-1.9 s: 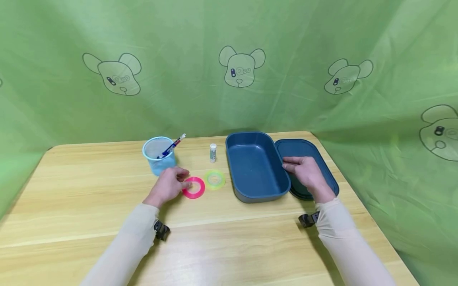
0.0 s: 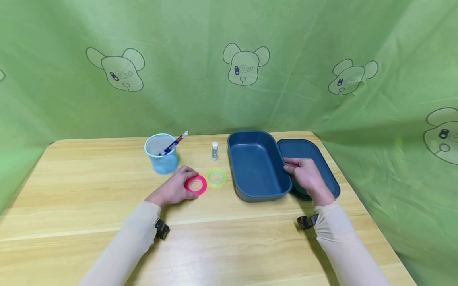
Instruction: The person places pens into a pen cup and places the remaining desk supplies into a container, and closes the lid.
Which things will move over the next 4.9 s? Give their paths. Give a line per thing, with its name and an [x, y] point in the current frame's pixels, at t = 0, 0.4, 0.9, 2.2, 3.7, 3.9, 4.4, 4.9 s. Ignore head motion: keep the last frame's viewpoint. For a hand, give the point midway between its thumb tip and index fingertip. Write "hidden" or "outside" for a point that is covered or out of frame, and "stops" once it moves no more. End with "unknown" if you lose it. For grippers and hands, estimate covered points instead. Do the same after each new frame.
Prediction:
pink tape roll: [196, 185] [196, 185] [196, 183] [224, 163] [256, 167] [256, 169] [252, 172] [252, 172]
left hand: [210, 184] [210, 184] [209, 183] [238, 162] [269, 166] [268, 167] [268, 164] [269, 161]

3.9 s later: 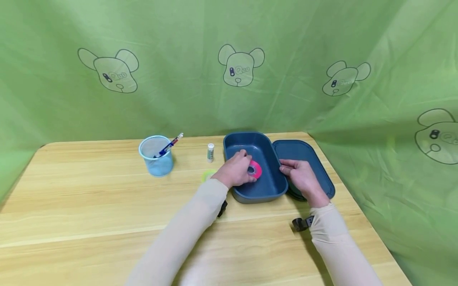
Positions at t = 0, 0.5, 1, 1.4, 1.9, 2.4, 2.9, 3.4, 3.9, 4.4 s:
left hand: [264, 168] [264, 165] [265, 162] [255, 156] [235, 159] [226, 170] [224, 177] stops

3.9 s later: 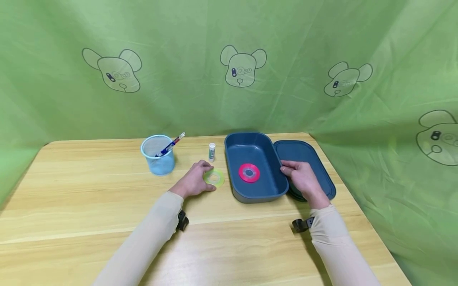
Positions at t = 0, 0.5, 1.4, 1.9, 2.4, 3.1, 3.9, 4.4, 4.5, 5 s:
yellow-green tape roll: [214, 178] [214, 178] [215, 178] [214, 176] [216, 168] [233, 166] [260, 177] [260, 183] [260, 184] [260, 187]
left hand: [226, 177] [226, 177] [226, 178] [225, 177] [228, 170] [246, 167] [269, 177] [270, 182] stops

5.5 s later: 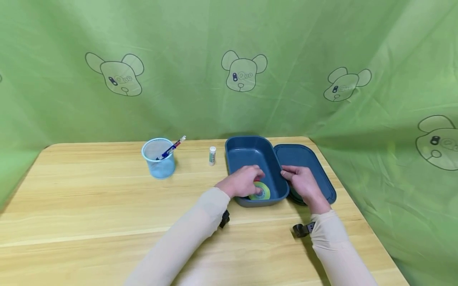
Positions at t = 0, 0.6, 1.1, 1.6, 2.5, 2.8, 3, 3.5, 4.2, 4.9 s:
white glue stick: [213, 156] [213, 156] [213, 156] [213, 156] [213, 155] [213, 155] [213, 155] [211, 152] [232, 145] [244, 147]
left hand: [274, 182] [271, 162] [243, 142] [225, 147] [225, 155] [225, 156] [225, 156] [225, 150] [244, 143] [255, 144]

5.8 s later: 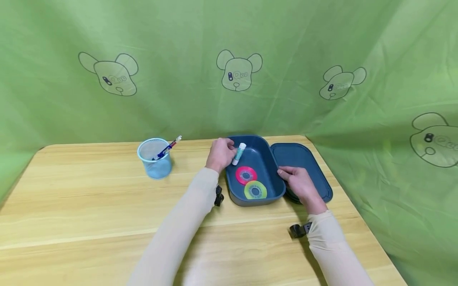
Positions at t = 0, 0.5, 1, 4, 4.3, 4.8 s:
left hand: [247, 146] [245, 145] [241, 142] [240, 167] stops

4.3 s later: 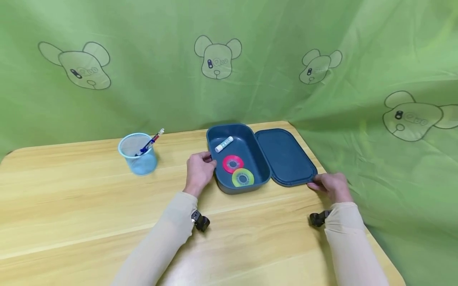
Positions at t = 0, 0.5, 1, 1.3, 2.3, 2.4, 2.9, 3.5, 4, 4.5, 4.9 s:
dark blue container lid: [286, 156] [285, 156] [287, 155] [286, 154] [300, 129] [304, 128] [275, 126] [280, 134] [258, 138] [244, 150] [242, 152]
right hand: [322, 178] [321, 178] [322, 176] [323, 176] [344, 146] [345, 141] [330, 131] [327, 129] [273, 151] [249, 175] [243, 181]

